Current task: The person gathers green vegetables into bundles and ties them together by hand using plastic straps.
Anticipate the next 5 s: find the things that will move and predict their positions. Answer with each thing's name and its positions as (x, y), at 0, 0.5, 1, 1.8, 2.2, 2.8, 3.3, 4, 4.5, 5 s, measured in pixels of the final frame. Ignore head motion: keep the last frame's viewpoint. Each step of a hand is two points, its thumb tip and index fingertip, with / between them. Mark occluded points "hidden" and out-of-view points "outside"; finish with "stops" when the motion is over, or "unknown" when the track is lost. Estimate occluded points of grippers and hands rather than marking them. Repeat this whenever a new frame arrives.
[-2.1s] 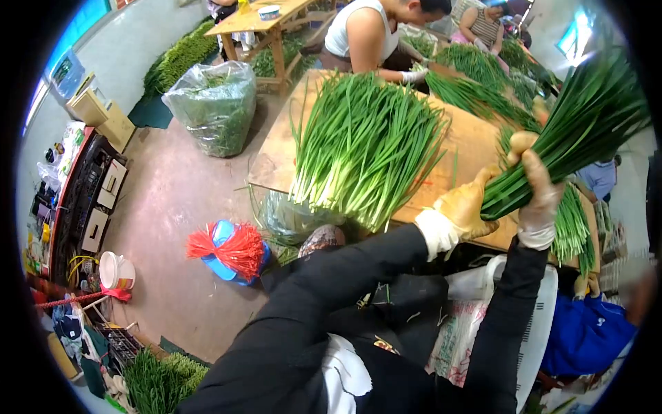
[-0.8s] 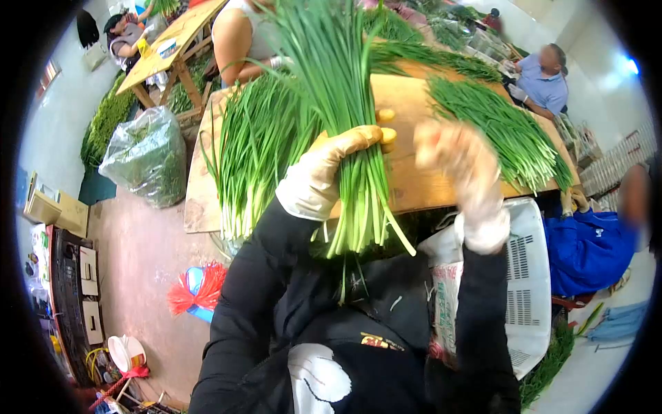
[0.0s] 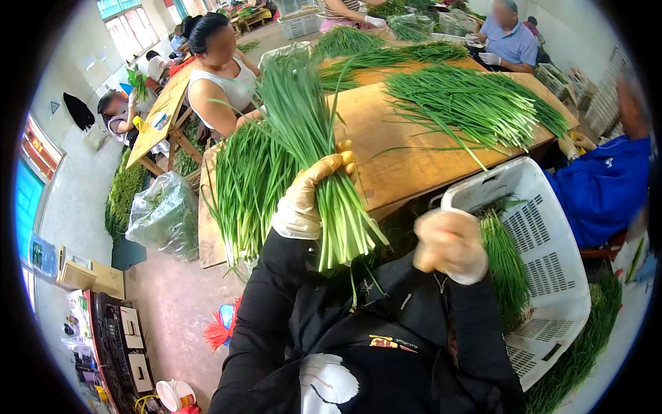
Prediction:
small bunch of green chives: (316, 150) (309, 145) (210, 158) (333, 90) (376, 96) (375, 167) (370, 179) (351, 167) (323, 171) (257, 188)
left hand: (335, 159)/(348, 149) (333, 157)/(341, 144) (217, 159)/(230, 137) (368, 116)/(362, 98) (372, 90)/(346, 81) (404, 199)/(407, 206) (391, 224)/(393, 229) (369, 192)/(384, 198) (344, 233)/(342, 235) (230, 210)/(228, 199)
right hand: (429, 235)/(428, 247) (367, 221)/(375, 210) (360, 171)/(359, 156) (367, 162)/(388, 134) (395, 174)/(404, 166) (381, 223)/(396, 204) (385, 196)/(379, 170) (403, 249)/(409, 217) (318, 150)/(308, 148) (241, 161)/(237, 165)

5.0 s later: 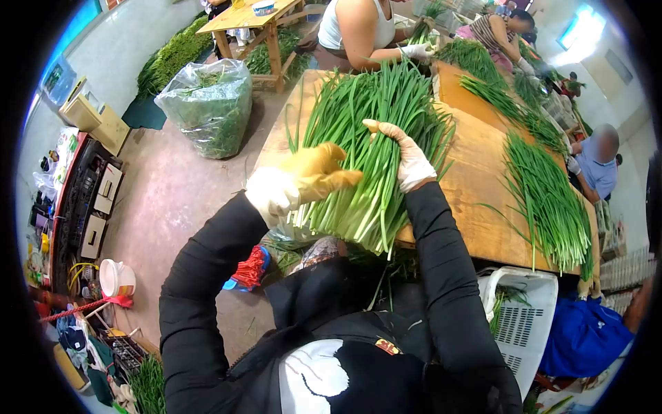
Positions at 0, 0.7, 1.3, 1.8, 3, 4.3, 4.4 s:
large bundle of green chives: (341, 140) (341, 140) (369, 152) (361, 151) stops
red plastic strap: (426, 197) (426, 197) (426, 197) (426, 197) (413, 188) (415, 173) (415, 173)
left hand: (358, 181)/(347, 158) (388, 223)/(390, 214) (402, 205)/(418, 190) (401, 219)/(396, 212) (407, 187)/(410, 180) (305, 185)/(296, 186) (298, 186)/(293, 188)
right hand: (385, 127)/(374, 124) (379, 105)/(379, 95) (392, 228)/(393, 214) (432, 218)/(433, 208) (403, 195)/(405, 185) (406, 189)/(407, 186) (407, 189)/(408, 188)

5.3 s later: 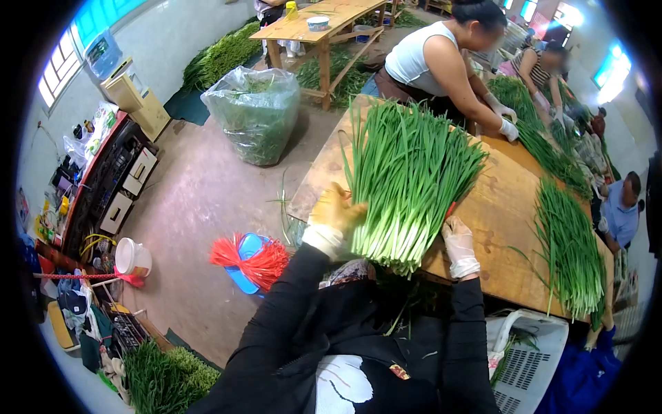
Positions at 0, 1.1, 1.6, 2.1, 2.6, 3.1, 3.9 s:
large bundle of green chives: (407, 184) (407, 184) (423, 177) (422, 193) (443, 189) (446, 214) (423, 200)
left hand: (359, 200)/(343, 197) (345, 193)/(339, 192) (384, 172)/(380, 170) (370, 170)/(366, 172) (402, 181)/(403, 175) (394, 211)/(398, 207) (377, 203)/(383, 197)
right hand: (444, 226)/(444, 222) (444, 224)/(446, 226) (445, 202)/(448, 200) (395, 221)/(392, 212) (426, 191)/(426, 184) (434, 217)/(432, 210) (411, 215)/(409, 205)

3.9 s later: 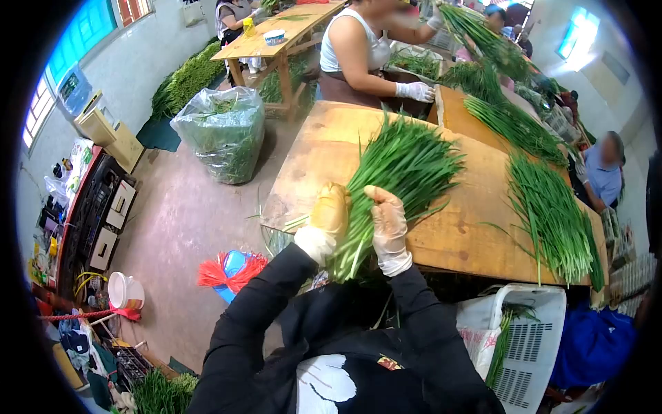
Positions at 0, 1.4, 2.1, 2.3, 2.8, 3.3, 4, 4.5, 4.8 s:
large bundle of green chives: (385, 191) (372, 187) (372, 186) (372, 186) (376, 180) (379, 181) (388, 195) (397, 193) (391, 190)
red plastic strap: hidden (331, 198) (336, 199) (337, 199) (358, 192) (362, 207) (350, 199) (352, 197) (354, 195)
left hand: (341, 201)/(345, 195) (323, 191)/(329, 191) (339, 204)/(338, 198) (335, 203)/(339, 199) (347, 181)/(354, 175) (346, 190)/(350, 183) (327, 229)/(329, 161) (356, 228)/(345, 174) (353, 208)/(349, 170)
right hand: (373, 207)/(369, 198) (344, 202)/(345, 201) (344, 200)/(346, 199) (343, 202)/(345, 200) (371, 201)/(378, 187) (348, 193)/(337, 183) (349, 201)/(345, 195) (351, 194)/(351, 188) (359, 218)/(359, 212)

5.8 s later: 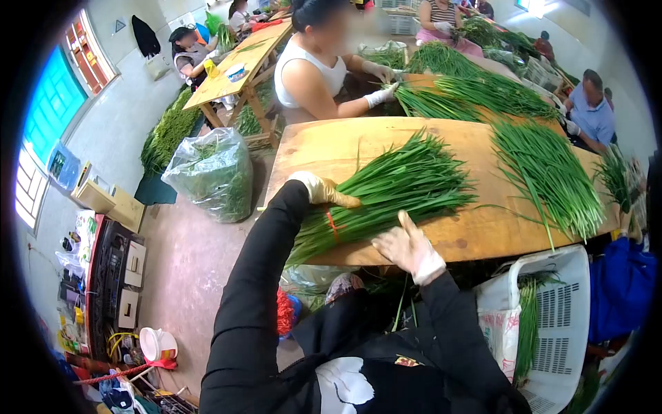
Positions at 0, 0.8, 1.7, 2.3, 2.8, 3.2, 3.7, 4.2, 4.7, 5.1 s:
large bundle of green chives: (378, 199) (399, 117) (392, 103) (402, 82) (434, 159) (415, 203) (412, 198) (407, 212) (403, 215) (406, 210)
red plastic strap: (332, 225) hidden hidden (388, 186) (399, 208) (386, 221) (384, 219) (389, 224) (394, 236) (385, 218)
left hand: (355, 209)/(342, 203) (398, 213)/(389, 172) (401, 220)/(392, 191) (396, 218)/(394, 188) (374, 247)/(376, 218) (366, 239)/(343, 195) (375, 256)/(354, 203) (375, 260)/(352, 207) (365, 285)/(364, 236) (353, 267)/(353, 215)
right hand: (402, 215)/(378, 224) (425, 187)/(436, 155) (423, 178)/(398, 178) (409, 193)/(396, 178) (353, 256)/(354, 241) (380, 261)/(385, 268) (393, 228)/(402, 234) (418, 236)/(417, 242) (394, 222)/(385, 221) (423, 242)/(413, 190)

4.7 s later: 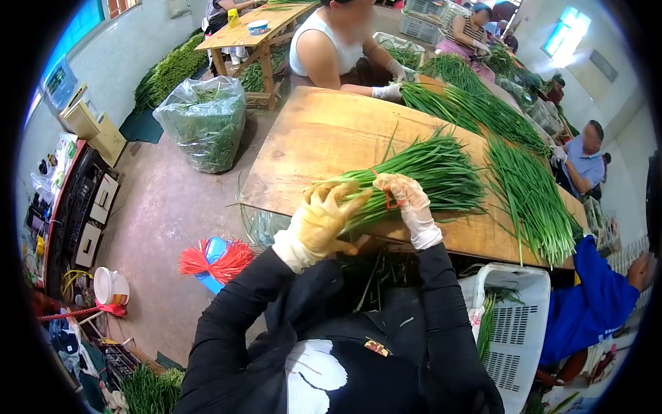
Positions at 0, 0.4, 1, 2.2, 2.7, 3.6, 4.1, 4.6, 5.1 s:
large bundle of green chives: (403, 184) (403, 183) (387, 154) (393, 158) (394, 168) (415, 174) (425, 179) (412, 178) (413, 176)
red plastic strap: (389, 203) (382, 186) (362, 159) (362, 167) (364, 163) hidden hidden (366, 181) (359, 167)
left hand: (352, 245)/(364, 193) (341, 226)/(356, 173) (314, 147)/(317, 137) (352, 176)/(354, 139) (366, 202)/(344, 148) (370, 177)/(370, 173) (375, 212)/(380, 162) (355, 197)/(350, 166) (355, 176)/(355, 150)
right hand: (394, 188)/(383, 187) (408, 221)/(413, 168) (422, 142)/(413, 123) (385, 178)/(389, 174) (367, 176)/(374, 146) (378, 170)/(382, 167) (382, 175)/(383, 171) (370, 201)/(366, 206) (387, 130)/(384, 127)

